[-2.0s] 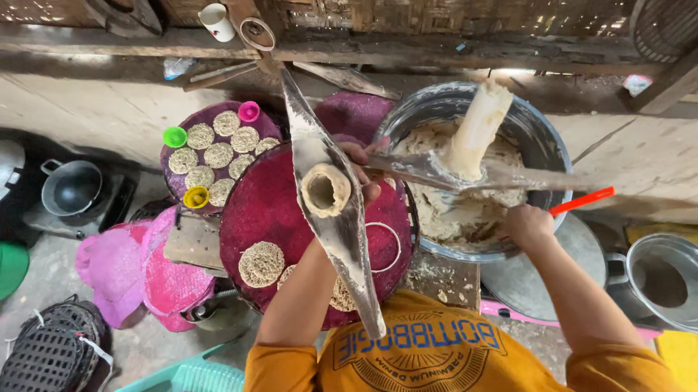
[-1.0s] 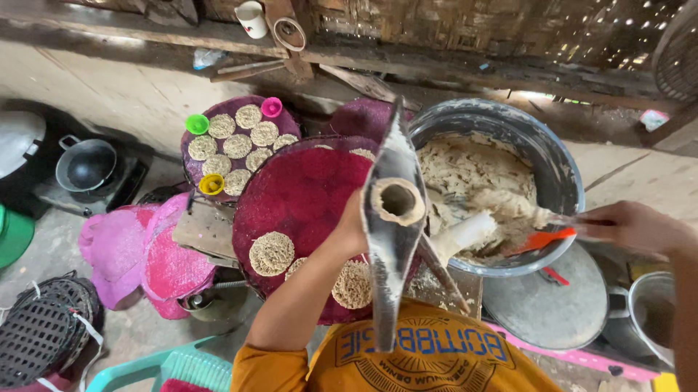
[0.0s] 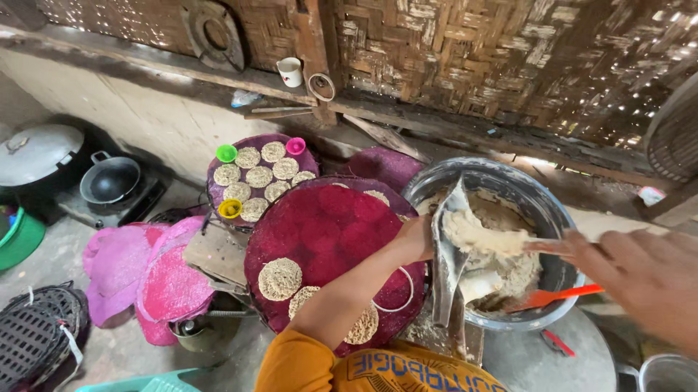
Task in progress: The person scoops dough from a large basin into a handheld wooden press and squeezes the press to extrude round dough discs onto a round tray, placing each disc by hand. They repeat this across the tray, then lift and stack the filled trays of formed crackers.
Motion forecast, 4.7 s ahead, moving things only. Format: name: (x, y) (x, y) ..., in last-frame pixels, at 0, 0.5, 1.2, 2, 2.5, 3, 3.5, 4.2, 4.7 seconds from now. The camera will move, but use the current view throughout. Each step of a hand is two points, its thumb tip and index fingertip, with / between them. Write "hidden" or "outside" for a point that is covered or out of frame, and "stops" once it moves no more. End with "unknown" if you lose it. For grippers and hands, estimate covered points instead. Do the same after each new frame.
wooden press half with hollow barrel: (449, 236) (468, 244) (446, 213) (441, 206) (453, 220) (412, 201) (385, 245) (403, 271) (404, 267)
wooden press half with plunger: (467, 292) (482, 279) (481, 274) (463, 288) (472, 274) (444, 272) (476, 265) (444, 273) (463, 259)
wooden-handled dough knife: (540, 246) (565, 243) (525, 244) (508, 269) (534, 257) (544, 260) hidden hidden hidden
left hand: (445, 247)/(440, 234) (461, 255)/(462, 239) (454, 220)/(450, 199) (446, 216)/(441, 201) (450, 223)/(441, 204) (427, 203)/(430, 188) (390, 259)/(403, 228) (409, 287)/(408, 257) (395, 289)/(416, 224)
right hand: (591, 268)/(568, 235) (592, 251)/(589, 246) (544, 260)/(542, 246) (521, 275)/(530, 264) (540, 268)/(545, 255) (562, 272)/(575, 264) (502, 280)/(455, 244) (435, 311)/(449, 247) (500, 314)/(451, 287)

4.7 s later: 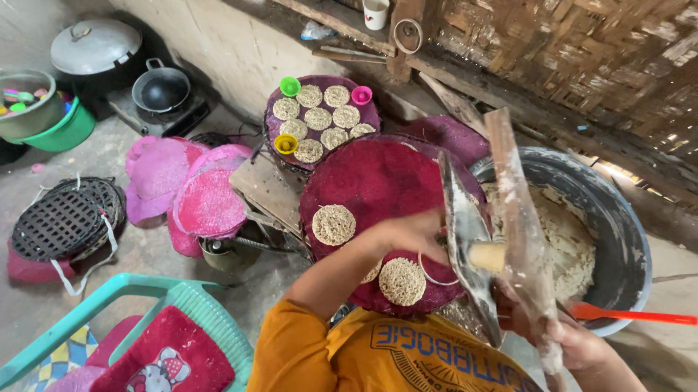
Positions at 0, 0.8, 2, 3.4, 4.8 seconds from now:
wooden press half with hollow barrel: (469, 248) (477, 266) (464, 261) hidden (370, 211)
wooden press half with plunger: (528, 256) (522, 260) (487, 253) (353, 237) (403, 213)
left hand: (454, 266)/(493, 208) (427, 148)/(466, 132) (408, 138)/(449, 129) (374, 235)/(367, 203) (398, 231)/(390, 201)
right hand: (559, 320)/(500, 279) (560, 297)/(510, 300) (516, 303)/(505, 280) (460, 260)/(469, 261) (450, 244)/(423, 240)

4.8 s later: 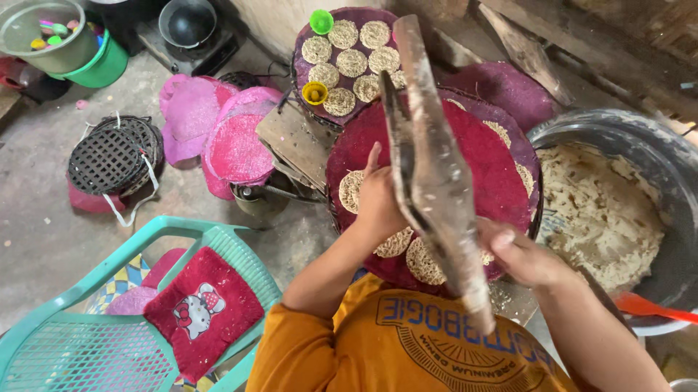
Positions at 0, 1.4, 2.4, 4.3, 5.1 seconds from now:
wooden press half with hollow barrel: (401, 180) (460, 191) (531, 166) (275, 258) (236, 265)
wooden press half with plunger: (438, 185) (482, 181) (568, 154) (490, 127) (347, 220)
left hand: (431, 204)/(425, 171) (380, 80)/(415, 69) (503, 176)/(502, 159) (289, 263)/(276, 217) (295, 252)/(276, 244)
right hand: (489, 226)/(458, 216) (521, 196)/(518, 208) (554, 151)/(573, 138) (528, 122)/(560, 113) (456, 242)/(489, 192)

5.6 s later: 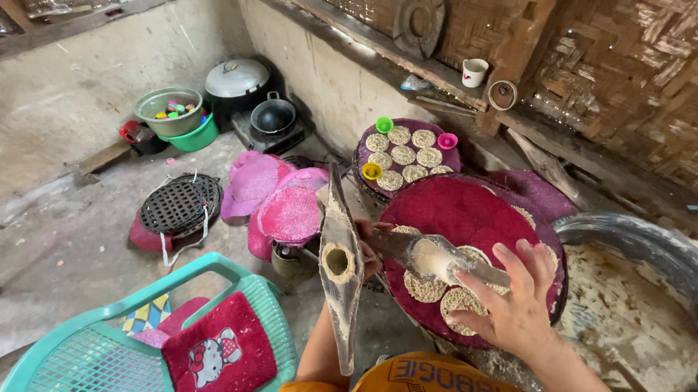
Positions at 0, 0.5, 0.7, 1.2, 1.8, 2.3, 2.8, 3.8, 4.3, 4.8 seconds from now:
wooden press half with hollow barrel: (338, 261) (337, 249) (302, 250) (282, 259) (286, 254) (315, 233) (366, 235) (497, 281) (660, 318) (652, 306)
wooden press half with plunger: (428, 258) (435, 242) (397, 221) (374, 224) (378, 224) (409, 243) (464, 267) (560, 321) (654, 368) (651, 356)
wooden-handled dough knife: (624, 372) (624, 372) (624, 372) (624, 372) (624, 372) outside outside outside outside outside
left hand: (381, 268)/(367, 260) (376, 251)/(366, 238) (332, 241)/(324, 230) (308, 248)/(301, 237) (309, 246)/(305, 235) (336, 248)/(332, 224) (383, 260)/(388, 224) (535, 295)/(537, 256) (644, 329)/(670, 310) (640, 308)/(650, 289)
right hand: (448, 314)/(461, 272) (531, 280)/(547, 243) (505, 270)/(502, 249) (478, 275)/(464, 262) (484, 266)/(471, 256) outside outside outside outside outside

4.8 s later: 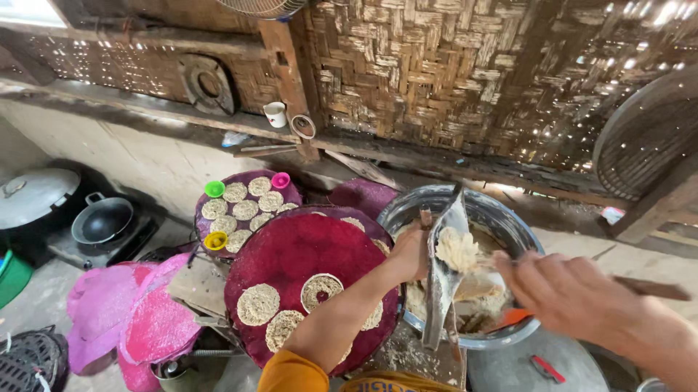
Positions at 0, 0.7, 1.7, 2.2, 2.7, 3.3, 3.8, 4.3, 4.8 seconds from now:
wooden press half with hollow barrel: (448, 250) (470, 244) (421, 212) (433, 208) (434, 209) (355, 195) (312, 250) (324, 280) (326, 276)
wooden press half with plunger: (464, 289) hidden (453, 261) (454, 270) (446, 264) (404, 240) (396, 278) (356, 268) (340, 263)
wooden-handled dough knife: (513, 265) (531, 237) (517, 264) (506, 254) (526, 250) (554, 265) hidden hidden hidden
left hand: (442, 256)/(443, 238) (467, 248)/(462, 225) (404, 185)/(431, 190) (420, 184)/(437, 192) (433, 210)/(431, 197) (366, 183)/(378, 178) (330, 270)/(331, 222) (335, 298)/(335, 268) (339, 288)/(332, 259)
right hand: (550, 278)/(516, 249) (565, 247)/(559, 226) (541, 280)/(541, 266) (511, 261)/(517, 247) (527, 264)/(530, 251) (567, 272)/(575, 257) (436, 282)/(391, 283) (363, 310)/(355, 251) (358, 311)/(353, 245)

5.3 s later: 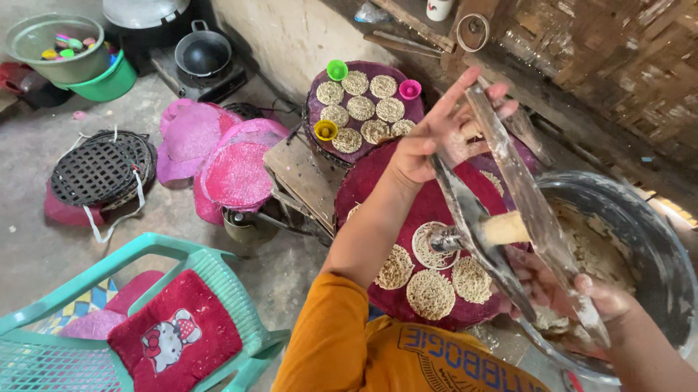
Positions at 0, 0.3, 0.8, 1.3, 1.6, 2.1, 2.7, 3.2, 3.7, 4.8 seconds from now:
wooden press half with hollow barrel: (480, 236) (479, 238) (465, 251) (464, 248) (461, 205) (364, 270) (357, 265) (362, 269) hidden (443, 196)
wooden press half with plunger: (537, 218) (521, 225) (498, 237) (494, 235) (499, 201) (328, 242) (316, 249) (324, 241) (330, 243) (474, 180)
white ring mold: (435, 245) (435, 245) (435, 245) (435, 245) (435, 245) (434, 247) (437, 248) (414, 204) stops
left hand: (427, 139)/(469, 83) (421, 118)/(454, 116) (403, 135)/(425, 143) (395, 129)/(433, 130) (455, 226)/(459, 187) (361, 233)/(347, 195) (357, 242)/(344, 204) (356, 236)/(345, 200) (356, 244)/(347, 211) (361, 89)/(400, 66)
right hand: (574, 281)/(504, 255) (550, 264)/(517, 260) (531, 285)/(510, 289) (527, 287)/(509, 288) (528, 272)/(494, 242) (456, 238)/(467, 239) (461, 241)/(467, 244) (433, 196)/(440, 194) (433, 196)/(442, 194) (504, 191)/(483, 215)

